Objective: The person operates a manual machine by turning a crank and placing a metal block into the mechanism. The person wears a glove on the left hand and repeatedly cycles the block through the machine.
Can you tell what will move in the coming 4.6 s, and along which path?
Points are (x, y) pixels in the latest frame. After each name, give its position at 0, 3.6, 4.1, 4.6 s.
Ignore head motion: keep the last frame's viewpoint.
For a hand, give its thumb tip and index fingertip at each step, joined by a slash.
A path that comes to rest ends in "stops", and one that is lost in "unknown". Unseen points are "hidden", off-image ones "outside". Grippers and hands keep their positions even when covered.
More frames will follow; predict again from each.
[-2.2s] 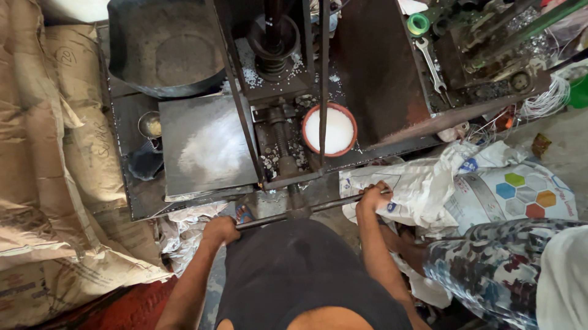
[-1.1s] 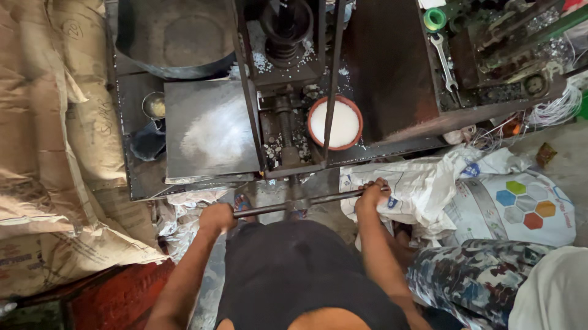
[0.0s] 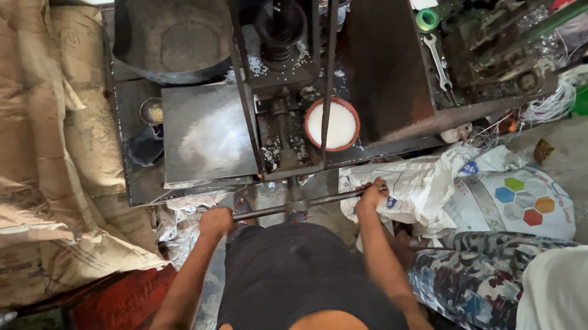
left hand: (235, 222)/(229, 218) (263, 110)/(266, 127) stops

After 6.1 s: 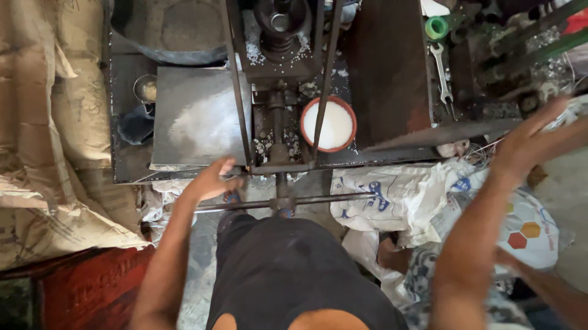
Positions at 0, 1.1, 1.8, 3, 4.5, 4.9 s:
black work glove: (136, 126) (136, 126) (153, 106) (189, 148) (191, 120) (162, 109)
left hand: (240, 184)/(232, 159) (170, 189)/(173, 188) (131, 111)/(125, 107) (147, 146)/(162, 132) (181, 142)/(182, 153) (131, 106)/(146, 98)

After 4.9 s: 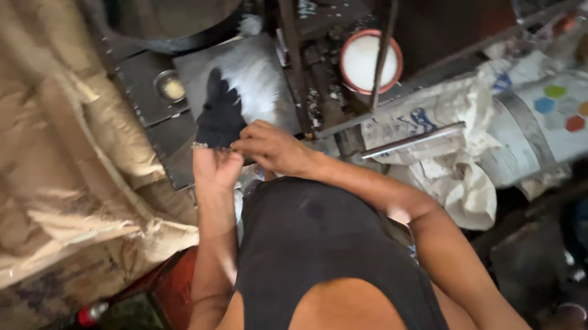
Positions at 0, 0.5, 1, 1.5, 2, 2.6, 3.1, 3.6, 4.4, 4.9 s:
black work glove: (220, 115) (236, 110) (234, 120) (227, 123) (217, 125) (252, 134) (322, 184) (434, 233) (334, 194) (266, 96)
left hand: (212, 123)/(222, 110) (224, 125)/(234, 112) (238, 115)/(251, 101) (237, 109)/(251, 96) (222, 106)/(238, 90) (233, 106)/(250, 88) (295, 145)/(309, 127) (381, 166)/(388, 148) (347, 160)/(357, 148) (285, 83)/(280, 74)
right hand: (248, 155)/(234, 146) (242, 161)/(233, 154) (242, 172)/(235, 167) (239, 174)/(230, 168) (239, 177)/(232, 174) (271, 171)/(258, 162) (291, 157)/(305, 112) (312, 200)/(321, 195) (283, 169)/(283, 162) (350, 83)/(352, 86)

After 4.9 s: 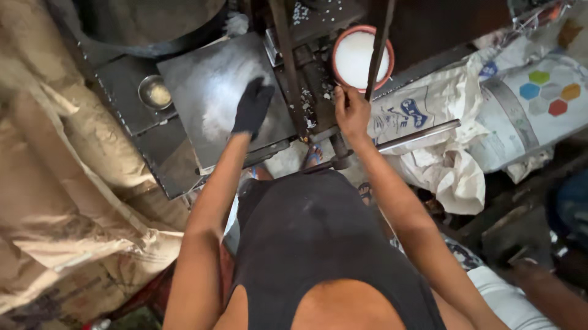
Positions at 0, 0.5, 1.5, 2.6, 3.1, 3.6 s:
metal crank handle bar: (342, 161) (342, 161) (355, 160) (360, 152) (339, 160) (350, 153)
black work glove: (253, 108) (267, 75) (226, 196) (248, 178) (259, 185) (277, 180)
left hand: (271, 90)/(264, 81) (280, 55)/(280, 50) (233, 176)/(235, 174) (265, 173)/(266, 166) (281, 191)/(278, 175) (288, 192)/(276, 192)
right hand: (338, 88)/(341, 91) (335, 94)/(339, 104) (373, 136)/(372, 130) (376, 166)/(380, 169) (451, 105)/(449, 102) (457, 93)/(443, 101)

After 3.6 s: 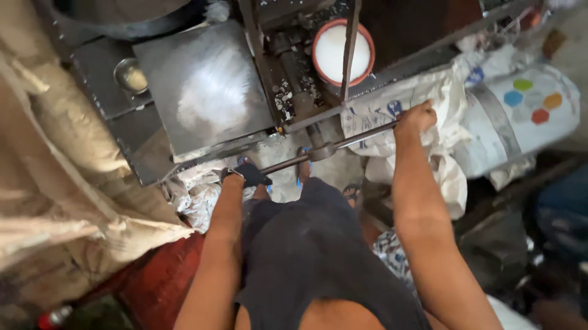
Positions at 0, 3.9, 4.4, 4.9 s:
black work glove: (248, 174) (268, 105) (273, 109) (271, 118)
left hand: (258, 187)/(246, 187) (272, 73)/(276, 76) (276, 77)/(280, 79) (279, 89)/(275, 90)

